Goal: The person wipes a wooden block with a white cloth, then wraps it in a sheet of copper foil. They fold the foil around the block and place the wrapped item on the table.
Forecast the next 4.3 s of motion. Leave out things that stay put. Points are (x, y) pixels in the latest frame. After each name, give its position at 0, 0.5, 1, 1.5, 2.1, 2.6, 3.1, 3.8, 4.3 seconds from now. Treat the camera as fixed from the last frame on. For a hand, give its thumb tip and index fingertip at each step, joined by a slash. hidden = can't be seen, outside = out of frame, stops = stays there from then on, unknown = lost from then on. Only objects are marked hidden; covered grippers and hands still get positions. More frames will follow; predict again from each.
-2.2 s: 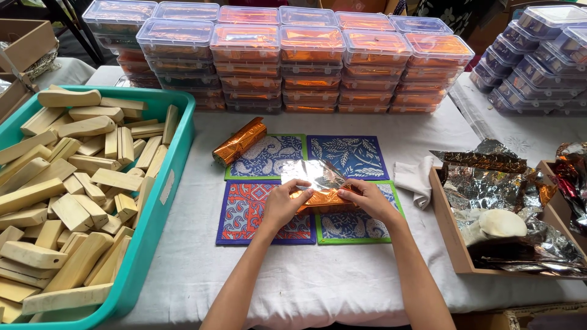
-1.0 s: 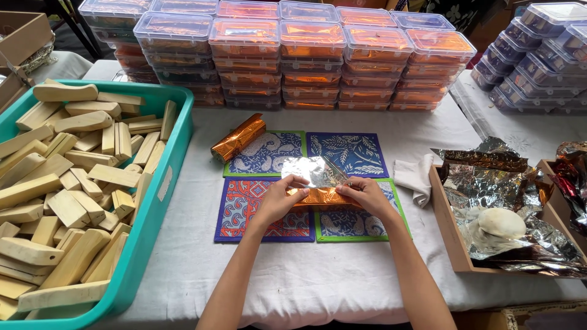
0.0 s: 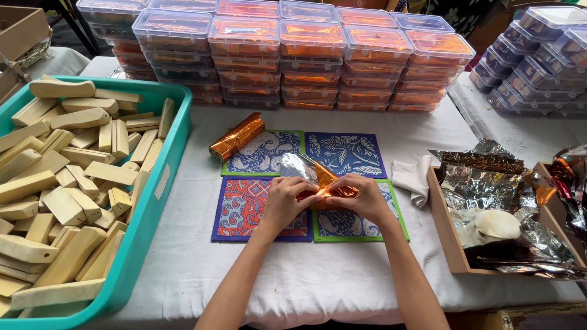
left hand: (320, 199)/(315, 192) (316, 212)/(316, 188) (316, 212)/(316, 190) (318, 211)/(316, 188) (318, 205)/(314, 182) (318, 203)/(312, 183) (314, 208)/(309, 172) (295, 179)/(292, 185) (299, 182)/(296, 180)
right hand: (329, 201)/(330, 189) (343, 178)/(334, 181) (356, 177)/(346, 184) (352, 176)/(350, 175) (373, 170)/(374, 168) (327, 209)/(333, 180) (331, 210)/(336, 184) (330, 209)/(339, 181) (341, 184)/(359, 154)

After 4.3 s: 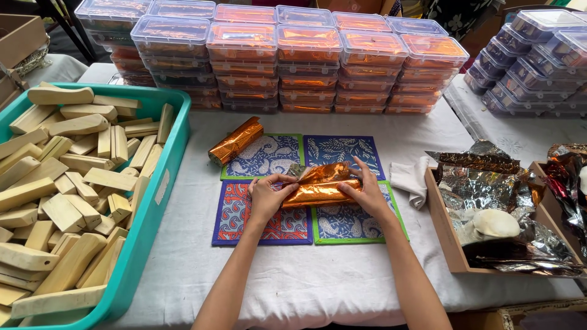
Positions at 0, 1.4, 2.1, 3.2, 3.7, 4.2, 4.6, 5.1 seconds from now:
copper foil-wrapped block: (320, 190) (324, 189) (322, 189) (325, 190) (326, 189) (323, 186) (280, 167) (252, 148)
left hand: (298, 184)/(295, 182) (320, 203)/(309, 176) (305, 184)/(297, 163) (312, 189)/(311, 184) (319, 209)/(312, 183) (313, 193)/(306, 175) (270, 170)/(261, 166) (242, 152)/(228, 154)
right hand: (339, 186)/(356, 156) (338, 190)/(337, 171) (339, 189)/(335, 172) (332, 199)/(334, 181) (340, 196)/(338, 173) (339, 189)/(341, 174) (340, 178)/(343, 171) (338, 178)/(340, 173)

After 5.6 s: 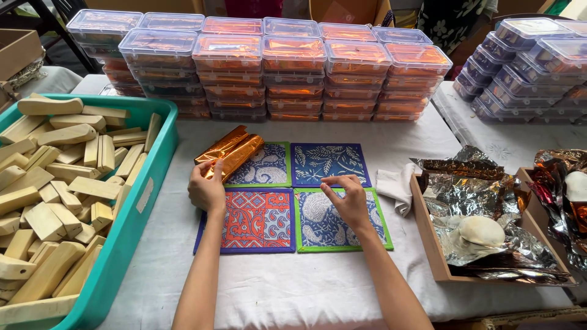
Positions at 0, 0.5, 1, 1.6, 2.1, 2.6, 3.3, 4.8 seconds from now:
white cloth: (395, 186) (395, 186) (395, 186) (397, 180) (308, 190) (318, 195) (306, 201) (304, 208)
left hand: (220, 161)/(210, 166) (256, 179)/(248, 175) (254, 178)/(248, 175) (298, 194)/(293, 194) (313, 198)/(299, 169) (311, 195)/(314, 190) (302, 194)/(301, 185) (299, 203)/(291, 182)
right hand: (322, 187)/(323, 182) (321, 190)/(322, 184) (325, 187)/(326, 182) (377, 190)/(383, 185) (317, 191)/(317, 172) (340, 175)/(325, 167) (337, 176)/(318, 179) (316, 199)/(317, 175)

